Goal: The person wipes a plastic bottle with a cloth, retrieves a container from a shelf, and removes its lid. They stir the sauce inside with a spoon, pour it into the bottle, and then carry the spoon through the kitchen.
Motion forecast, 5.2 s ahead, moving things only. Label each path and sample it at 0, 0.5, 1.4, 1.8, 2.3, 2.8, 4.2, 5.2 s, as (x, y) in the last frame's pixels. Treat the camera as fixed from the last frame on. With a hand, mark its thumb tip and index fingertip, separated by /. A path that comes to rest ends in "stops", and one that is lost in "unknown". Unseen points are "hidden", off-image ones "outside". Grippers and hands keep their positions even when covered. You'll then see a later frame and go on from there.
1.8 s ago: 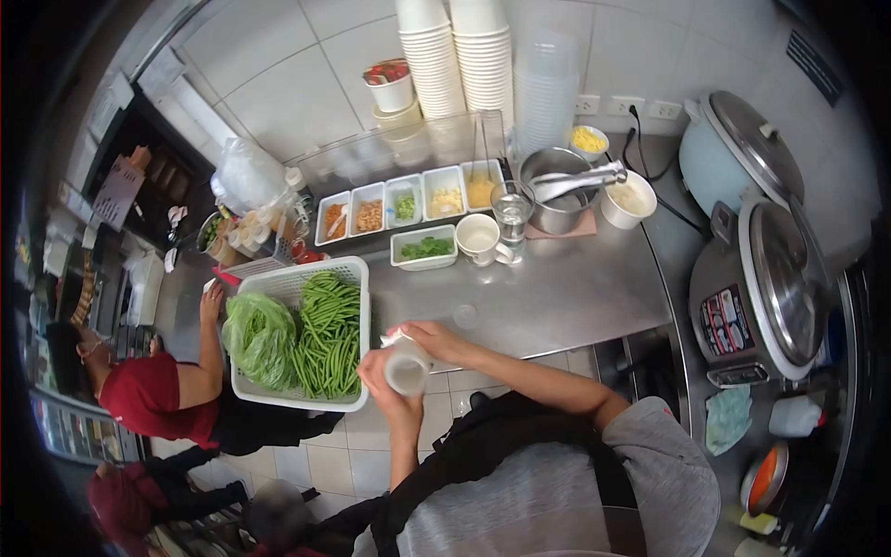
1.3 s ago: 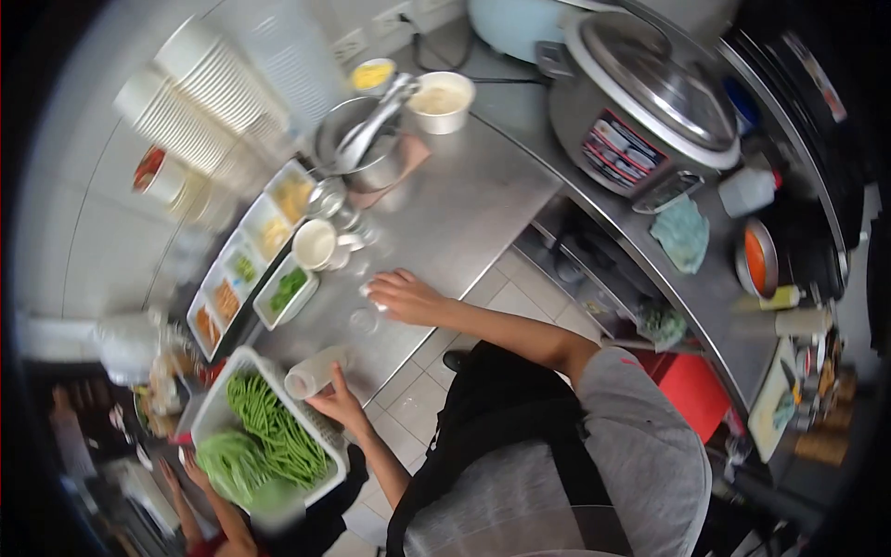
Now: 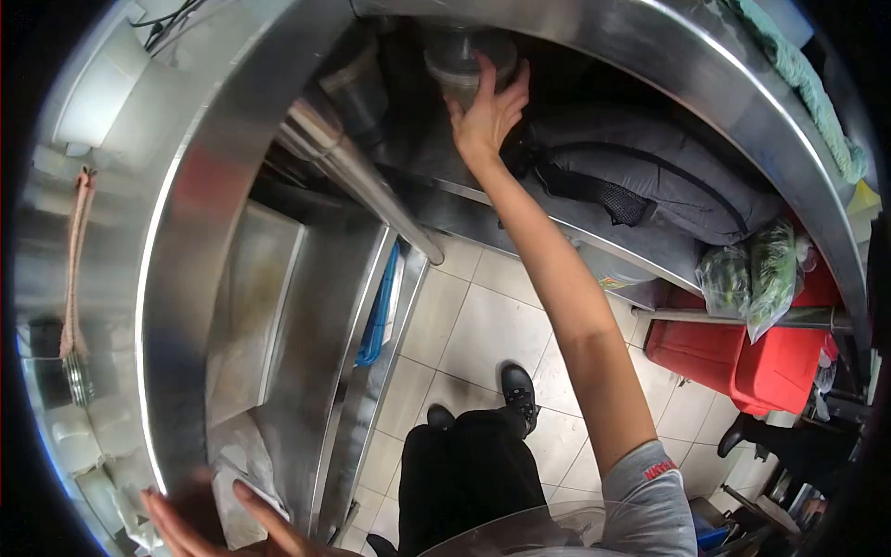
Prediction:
lidded tub of orange sauce: hidden hidden hidden (485, 80) (434, 104) (434, 104) hidden hidden
small lidded tub with pale contents: (469, 67) (458, 67) (433, 54) (433, 54) hidden hidden hidden hidden
left hand: (224, 486)/(148, 499) (270, 514)/(151, 498) (228, 462)/(151, 499) (233, 474)/(147, 503) (237, 483)/(153, 511) (238, 478)/(146, 502) (254, 498)/(176, 498) (275, 521)/(180, 492)
right hand: (451, 99)/(482, 62) (450, 90)/(472, 65) (504, 23)/(521, 3) (497, 75)/(510, 55) (474, 30)/(487, 31) (493, 27)/(513, 12) (427, 98)/(442, 77) (465, 88)/(465, 89)

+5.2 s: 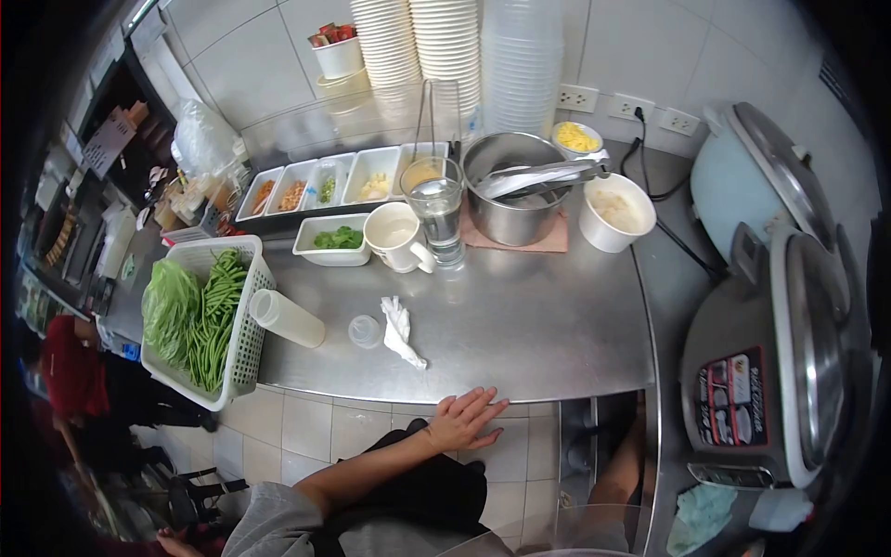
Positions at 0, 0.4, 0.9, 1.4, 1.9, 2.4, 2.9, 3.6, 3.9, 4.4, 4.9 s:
clear tub of dark sauce: hidden (620, 420) (542, 498) (480, 350) (501, 326) (505, 344) (548, 336) (587, 340) (619, 325) (604, 319) (602, 320)
clear round plastic lid: hidden (622, 414) (558, 473) (496, 329) (506, 311) (513, 338) (412, 296) (487, 301) (489, 309) stops
left hand: (499, 430)/(504, 402) (485, 443)/(501, 405) (430, 526)/(560, 476) (415, 372)/(532, 330) (496, 392)/(532, 281) (462, 359)/(590, 330) (367, 249)/(430, 257) (452, 278)/(447, 262) (458, 293)/(451, 266) (394, 378)/(393, 354) (162, 431)/(179, 447)
right hand: (646, 384)/(646, 381) (616, 438)/(617, 439) (586, 514)/(588, 523) (519, 362)/(544, 350) (447, 349)/(530, 331) (474, 384)/(560, 324) (560, 384)/(605, 331) (636, 358)/(647, 368) (664, 348)/(667, 357) (665, 332)/(644, 326) (376, 335)/(366, 366)

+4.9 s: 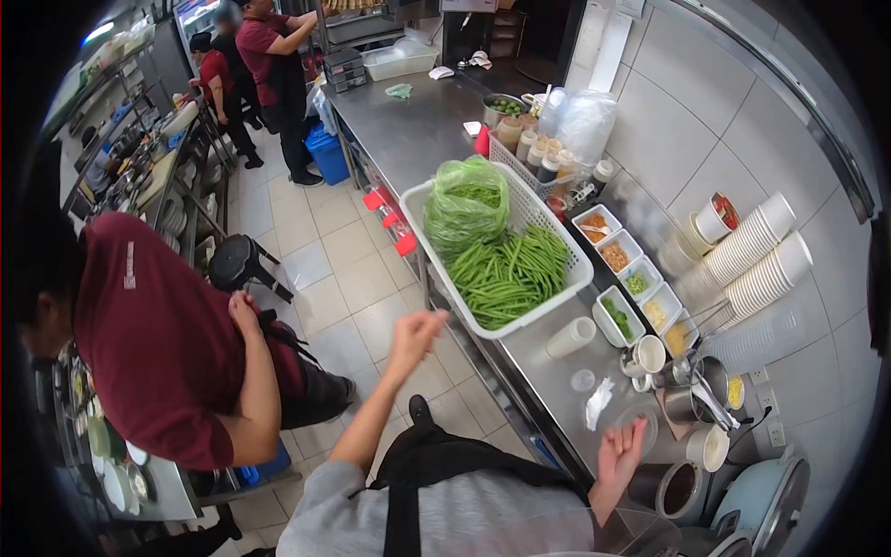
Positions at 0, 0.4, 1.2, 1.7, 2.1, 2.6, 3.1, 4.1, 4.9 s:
left hand: (442, 315)/(440, 335) (251, 192)/(264, 208) (374, 88)/(374, 101) (394, 77)/(389, 87) (429, 85)/(427, 83) (451, 89)/(446, 77) (456, 99)/(457, 97) stops
right hand: (647, 427)/(636, 434) (535, 277)/(552, 256) (497, 146)/(495, 145) (462, 76)/(467, 78) (501, 47)/(504, 46) (521, 68)/(524, 62) (530, 73)/(534, 70) (524, 68)/(529, 69) (522, 62)/(537, 62)

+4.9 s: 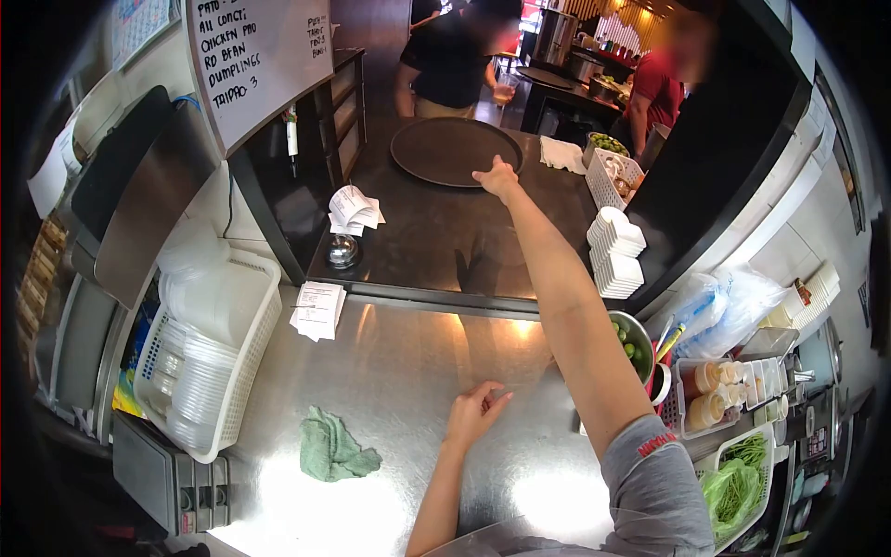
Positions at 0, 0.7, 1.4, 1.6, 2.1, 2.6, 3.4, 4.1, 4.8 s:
left hand: (508, 397)/(499, 390) (509, 397)/(500, 390) (510, 397)/(500, 390) (509, 397)/(500, 390) (509, 398)/(500, 390) (509, 398)/(500, 390) (510, 397)/(500, 391) (506, 392)/(501, 392) outside/(751, 523)
right hand: (473, 175)/(495, 158) (486, 230)/(484, 225) (504, 198)/(499, 166) (503, 195)/(508, 155) (493, 191)/(501, 161) (492, 234)/(488, 228) (479, 217)/(493, 190) (487, 113)/(485, 121) (750, 539)/(743, 531)

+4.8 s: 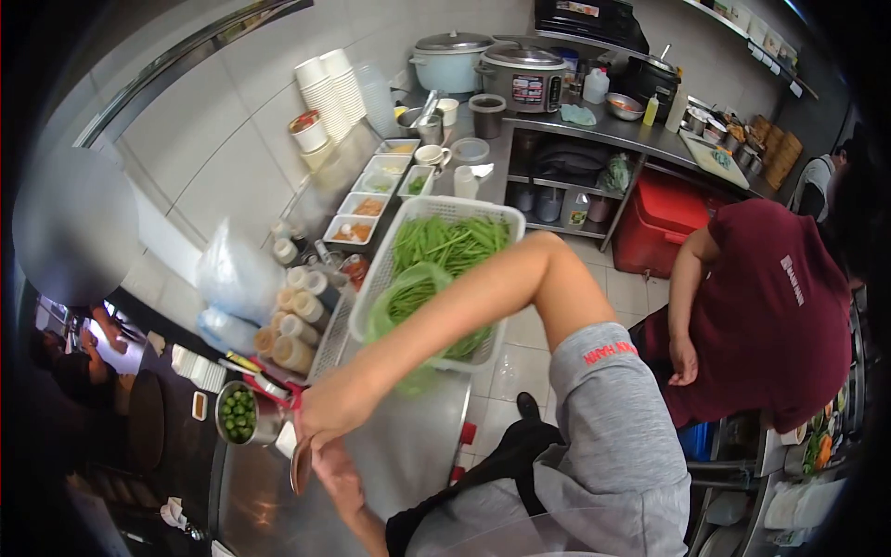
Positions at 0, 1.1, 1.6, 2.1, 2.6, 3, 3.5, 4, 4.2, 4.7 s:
metal spoon: hidden (584, 82) (502, 75) (489, 84) (492, 71) (496, 85) (496, 73) (495, 86) (504, 84) (489, 82)
left hand: (339, 477)/(319, 429) (591, 138)/(571, 111) (504, 112)/(468, 114) (502, 113)/(472, 107) stops
right hand: (323, 449)/(325, 440) (621, 70)/(612, 74) (507, 69)/(505, 71) (493, 78)/(491, 81) (490, 62)/(488, 67) (491, 75)/(491, 80) (496, 57)/(493, 63) (494, 73)/(492, 78) (501, 67)/(497, 75) (486, 70)/(484, 75)

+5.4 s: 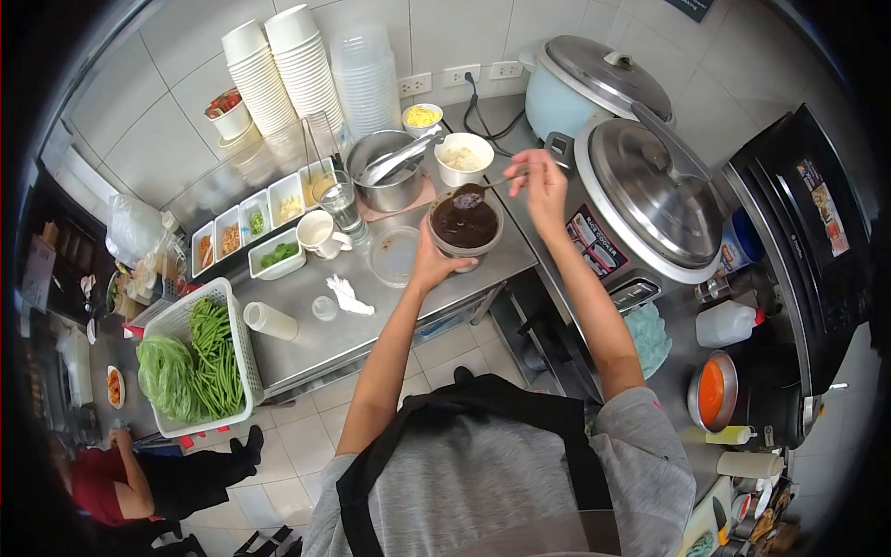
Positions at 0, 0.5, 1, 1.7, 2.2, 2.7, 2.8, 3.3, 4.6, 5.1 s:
metal spoon: (494, 184) (485, 226) (462, 194) (449, 199) (497, 220) (466, 192) (482, 193) (459, 202) (471, 190) (505, 208)
right hand: (532, 156)/(519, 162) (510, 190)/(502, 197) (477, 170)/(471, 173) (472, 169)/(464, 176) (524, 182)/(514, 193) (485, 155)/(479, 164) (500, 160)/(494, 170) (489, 157)/(481, 170) (497, 146)/(481, 155) (523, 168)/(512, 183)

